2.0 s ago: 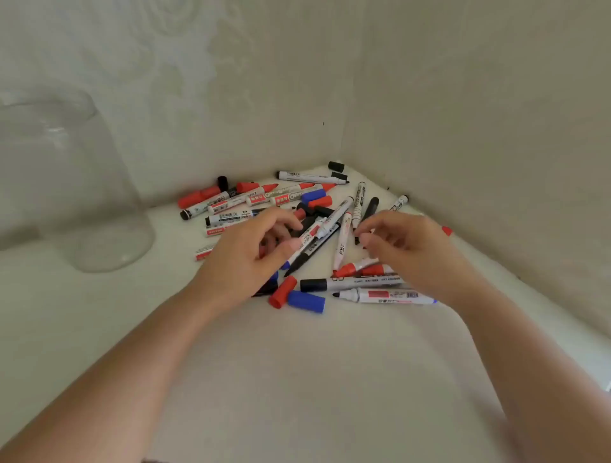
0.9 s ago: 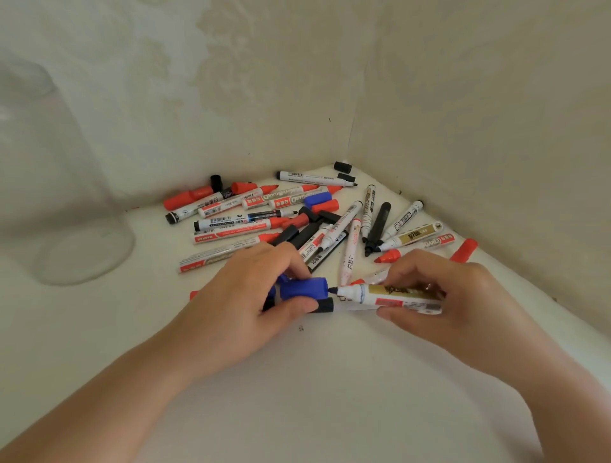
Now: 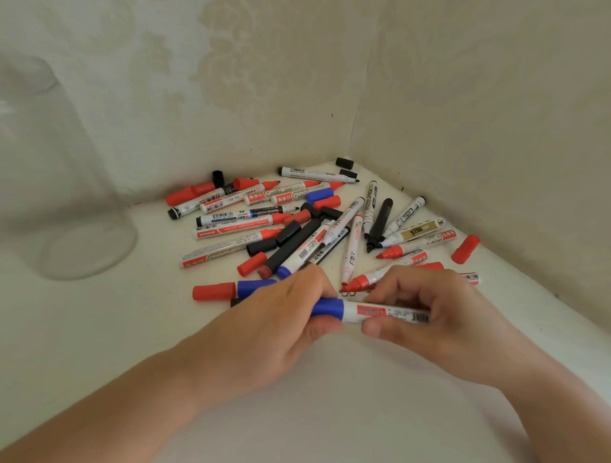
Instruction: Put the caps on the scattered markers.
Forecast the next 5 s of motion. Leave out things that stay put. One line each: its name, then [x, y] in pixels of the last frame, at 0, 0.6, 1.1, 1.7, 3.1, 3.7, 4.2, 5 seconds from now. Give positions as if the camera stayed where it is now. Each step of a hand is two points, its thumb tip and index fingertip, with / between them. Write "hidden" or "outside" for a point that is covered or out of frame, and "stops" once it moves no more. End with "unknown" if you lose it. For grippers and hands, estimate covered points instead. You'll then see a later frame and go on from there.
wide blue cap: [325, 308] [335, 333] [363, 352] [382, 355] stops
thick blue marker with gold label: [387, 314] [398, 330] [415, 343] [439, 353] stops
white marker with black cap: [364, 300] [364, 300] [388, 330] [401, 337] stops
red cap: [283, 310] [283, 310] [283, 310] [288, 306] [301, 274] [318, 284] [313, 284] [362, 319]
red marker with white barrel: [468, 279] [468, 279] [468, 279] [468, 279] [390, 274] [378, 281] [372, 286] [412, 314]
left hand: [351, 333]/[336, 312] [262, 226]/[266, 232] [262, 235]/[267, 239] [334, 326]/[303, 297] [303, 286]/[311, 260] [329, 290]/[331, 288] [323, 287]/[321, 283] [285, 254]/[303, 254]
right hand: [359, 330]/[363, 311] [378, 361]/[370, 315] [378, 399]/[348, 316] [398, 241]/[385, 246] [368, 292]/[376, 280] [351, 285]/[339, 271] [337, 289]/[333, 284] [390, 312]/[380, 312]

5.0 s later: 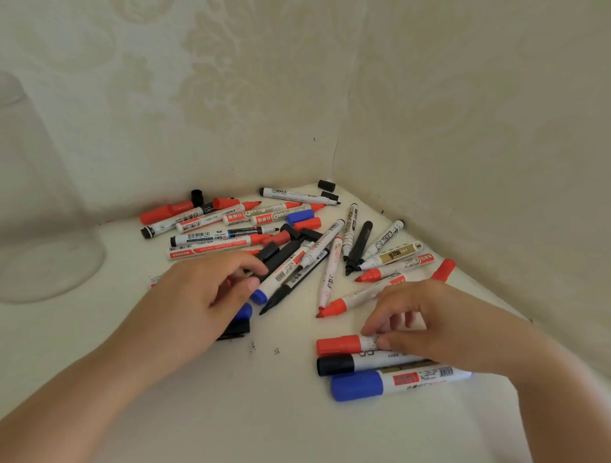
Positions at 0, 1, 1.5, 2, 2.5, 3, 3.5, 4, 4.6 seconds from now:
red cap: hidden [405, 300] [318, 292] [239, 266] [265, 277] [288, 299] [292, 311] [307, 324] [327, 335]
red marker with white barrel: [368, 294] [368, 294] [370, 297] [372, 300] [356, 283] [349, 297] [349, 308] [367, 315] [387, 330]
left hand: [259, 277]/[278, 277] [280, 298]/[297, 299] [322, 316]/[330, 292] [273, 275]/[269, 264] [274, 284]/[296, 262] [296, 313]/[312, 285] [302, 321]/[301, 308] [315, 343]/[324, 316] [284, 294]/[293, 305]
right hand: [367, 339]/[356, 338] [385, 316]/[376, 305] [330, 293]/[315, 284] [356, 309]/[340, 285] [341, 291]/[319, 272] [325, 304]/[306, 275] [320, 315]/[302, 299] [340, 319]/[327, 313] [383, 269]/[371, 265]

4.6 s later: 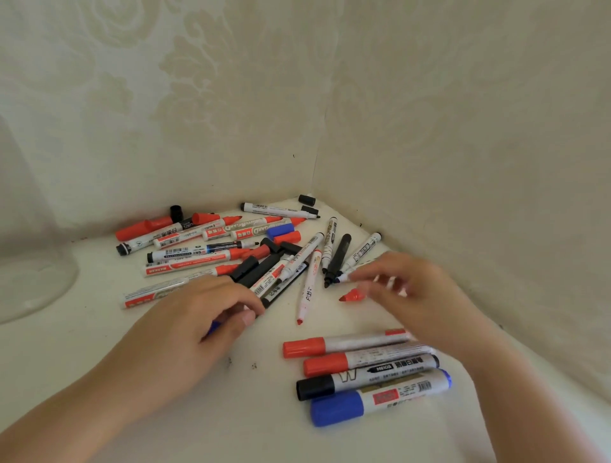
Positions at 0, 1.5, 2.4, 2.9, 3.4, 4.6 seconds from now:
red cap: [304, 347] [304, 345] [292, 372] stops
red marker with white barrel: [363, 340] [353, 336] hidden hidden [327, 360] [327, 360]
red cap: hidden [165, 224] [241, 287] [232, 289] [226, 275] [249, 300]
red marker with white barrel: [380, 288] [380, 288] [380, 288] [380, 288] [382, 284] [314, 301]
slim pale pink marker with red tip: [308, 286] [308, 286] [300, 304] [285, 327] [290, 319] [290, 319]
left hand: [260, 307]/[270, 318] [180, 217]/[181, 214] [254, 300]/[252, 285] [241, 297]/[241, 286] [236, 282]/[242, 264] [268, 314]/[273, 293]
right hand: [358, 281]/[346, 277] [318, 341]/[312, 339] [310, 320]/[289, 317] [294, 325]/[269, 315] [392, 277]/[369, 266] [305, 309]/[286, 287]

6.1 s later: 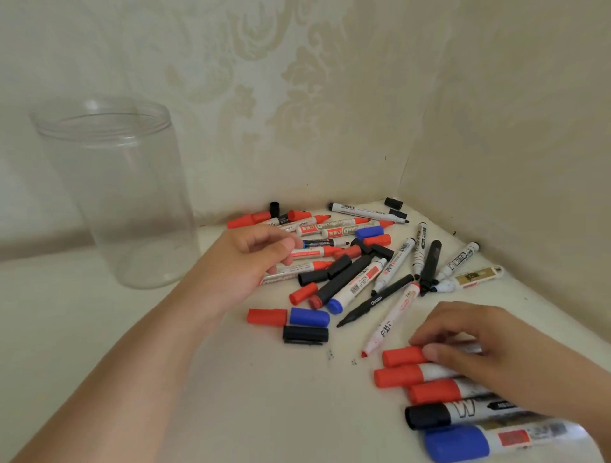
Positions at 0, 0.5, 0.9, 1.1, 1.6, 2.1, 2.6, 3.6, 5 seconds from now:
red cap: [267, 317] [267, 317] [267, 317] [268, 316] [317, 286] [338, 296] [346, 298] [338, 351] [337, 352]
slim pale pink marker with red tip: [391, 319] [391, 319] [391, 319] [388, 323] [408, 289] [397, 301] [403, 301] [413, 294] [456, 275]
narrow red cap: [304, 293] [304, 293] [304, 293] [304, 293] [304, 293] [304, 293] hidden hidden [314, 263]
left hand: [291, 237]/[305, 243] [292, 262]/[297, 262] [302, 313]/[298, 295] [280, 336]/[277, 308] [330, 300]/[320, 284] [354, 314]/[346, 299] [360, 313]/[354, 299] [361, 378]/[346, 339] [311, 260]/[338, 252]
right hand: [417, 351]/[403, 344] [436, 314]/[416, 324] [403, 294]/[376, 292] [415, 314]/[383, 306] [407, 295]/[390, 281] [396, 308]/[378, 293] [393, 306]/[379, 291] [408, 300]/[400, 295] [451, 279]/[442, 272]

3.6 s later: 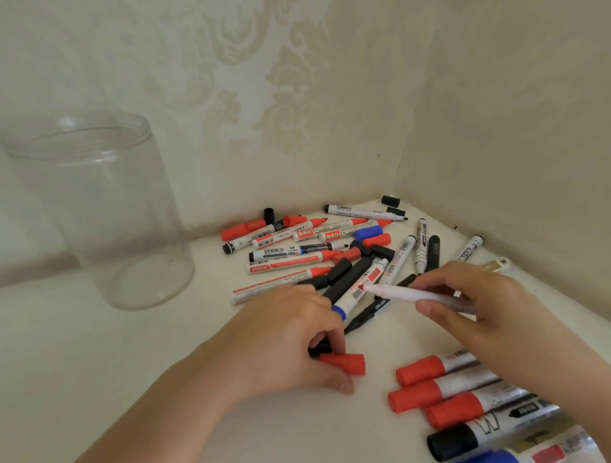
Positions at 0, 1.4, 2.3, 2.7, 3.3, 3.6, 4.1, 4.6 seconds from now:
slim pale pink marker with red tip: [417, 296] [466, 275] [433, 298] [425, 307] [416, 316] [417, 315] [447, 345] [435, 349]
narrow red cap: hidden [314, 271] [346, 294] [355, 308] [358, 310] [364, 315] [398, 364] [395, 362]
left hand: [369, 391]/[350, 349] [309, 267]/[336, 257] [343, 301]/[353, 275] [364, 307]/[376, 297] [371, 314]/[366, 318] [381, 308]/[382, 318] [319, 272]/[341, 268] [331, 320]/[326, 307]
right hand: [413, 303]/[404, 298] [457, 277]/[447, 271] [423, 304]/[412, 298] [417, 313]/[401, 305] [401, 323]/[383, 317] [404, 318]/[387, 311] [434, 332]/[410, 345] [427, 310]/[404, 320]

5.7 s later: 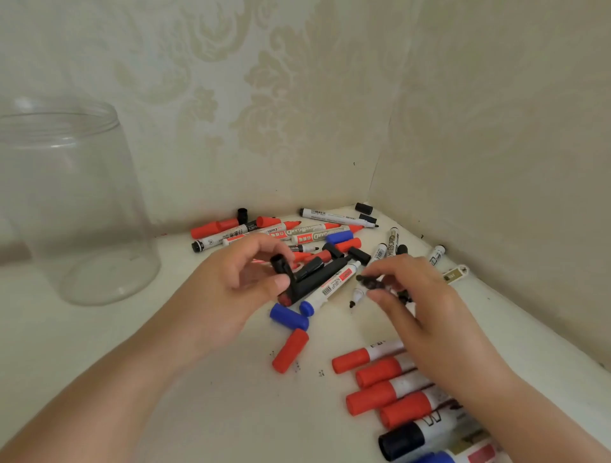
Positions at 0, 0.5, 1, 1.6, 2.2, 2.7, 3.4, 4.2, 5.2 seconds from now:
red cap: [290, 350] [290, 350] [290, 350] [290, 350] [290, 350] [290, 350] [289, 350] [278, 241] [218, 210]
slim black marker: [384, 287] [383, 284] [375, 290] [369, 294] [363, 326] [375, 313] [377, 347] [398, 324] [398, 324]
black cap with clip: [284, 273] [308, 288] [292, 288] [296, 295] [319, 327] [330, 304] [342, 361] [342, 357] hidden
left hand: [288, 279]/[301, 263] [318, 305]/[328, 285] [311, 305]/[336, 259] [319, 313]/[331, 270] [343, 337]/[321, 331] [313, 257]/[320, 289] [323, 362]/[308, 326] [262, 217]/[282, 230] [212, 212]/[224, 205]
right hand: [368, 287]/[353, 271] [371, 289]/[360, 272] [368, 300]/[351, 282] [367, 299]/[351, 283] [343, 329]/[330, 321] [360, 306]/[347, 318] [355, 337]/[348, 344] [477, 234]/[462, 227] [252, 294]/[240, 290]

